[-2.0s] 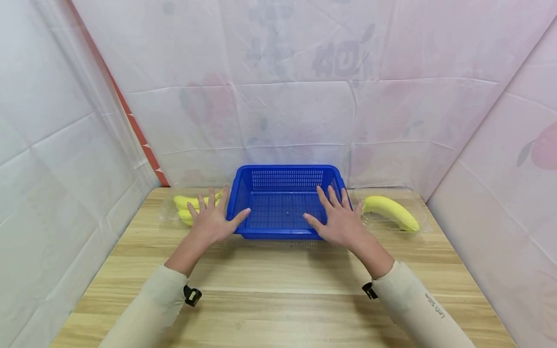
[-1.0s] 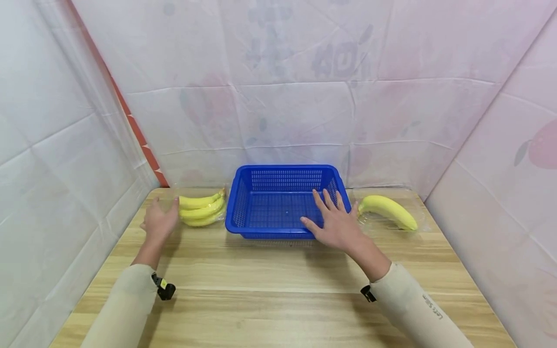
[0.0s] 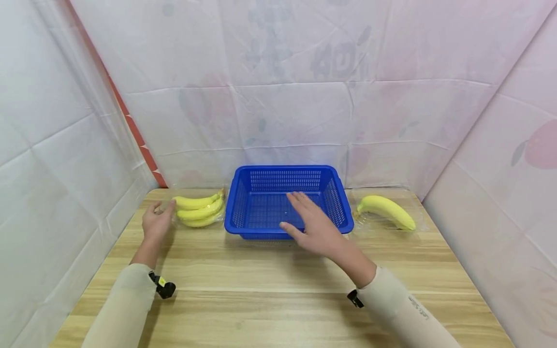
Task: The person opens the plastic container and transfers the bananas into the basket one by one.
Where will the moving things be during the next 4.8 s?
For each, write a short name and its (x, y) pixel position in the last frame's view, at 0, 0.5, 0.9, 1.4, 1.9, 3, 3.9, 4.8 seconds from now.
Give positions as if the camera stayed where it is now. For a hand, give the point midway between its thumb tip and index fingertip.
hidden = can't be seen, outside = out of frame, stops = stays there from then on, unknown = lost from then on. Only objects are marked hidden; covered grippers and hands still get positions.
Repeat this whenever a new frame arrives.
right hand: (289, 210) (226, 248) (218, 230) (222, 219) (220, 223) (223, 217) stops

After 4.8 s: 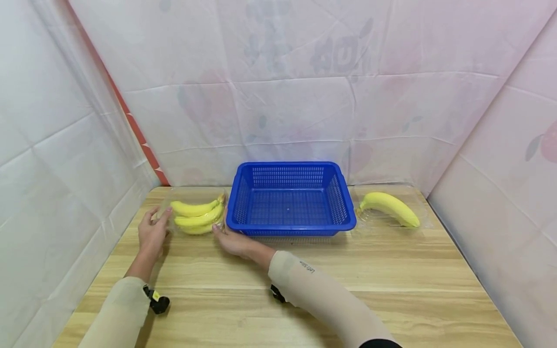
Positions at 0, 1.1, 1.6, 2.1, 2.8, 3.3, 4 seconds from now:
clear plastic clamshell container: (195, 214) (195, 219) (195, 223) (194, 229) (192, 242) (190, 253) (193, 261)
bunch of yellow bananas: (198, 216) (197, 221) (197, 226) (197, 232) (196, 247) (194, 259) (195, 267)
left hand: (165, 206) (163, 213) (162, 218) (162, 224) (158, 237) (156, 246) (159, 256)
right hand: (223, 215) (223, 222) (223, 227) (223, 231) (224, 250) (224, 263) (226, 276)

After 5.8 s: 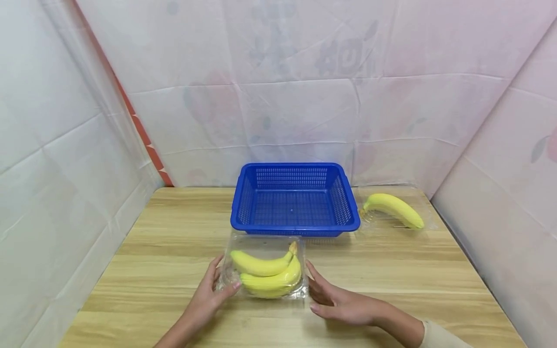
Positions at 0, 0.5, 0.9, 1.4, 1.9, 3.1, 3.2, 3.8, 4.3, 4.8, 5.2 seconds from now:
right hand: (315, 285) (312, 271) (286, 277) (257, 282) (253, 278) unknown

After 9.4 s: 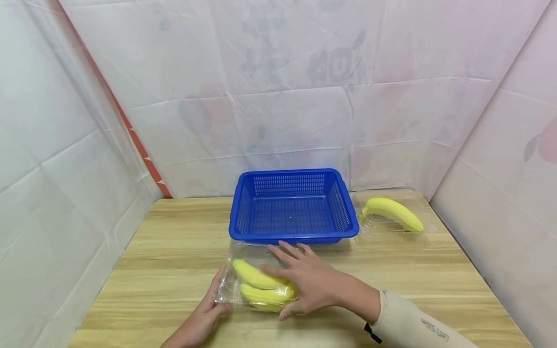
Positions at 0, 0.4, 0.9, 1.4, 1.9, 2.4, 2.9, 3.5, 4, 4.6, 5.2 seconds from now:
left hand: (233, 285) (234, 285) (235, 285) (235, 285) (235, 285) (236, 285) (235, 285) (231, 289) (231, 297) stops
right hand: (273, 295) (275, 293) (275, 291) (275, 287) (275, 286) (278, 284) (283, 288) (286, 268) (283, 242) (283, 222) (285, 224)

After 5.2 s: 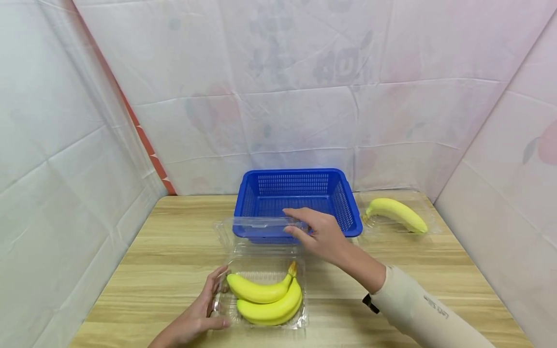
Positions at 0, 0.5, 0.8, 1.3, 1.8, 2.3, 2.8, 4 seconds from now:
bunch of yellow bananas: (266, 298) (266, 298) (266, 298) (266, 298) (264, 297) (264, 295) (264, 295) (265, 279)
right hand: (288, 222) (291, 235) (282, 261) (267, 291) (272, 305) (270, 306) (272, 305) (276, 290)

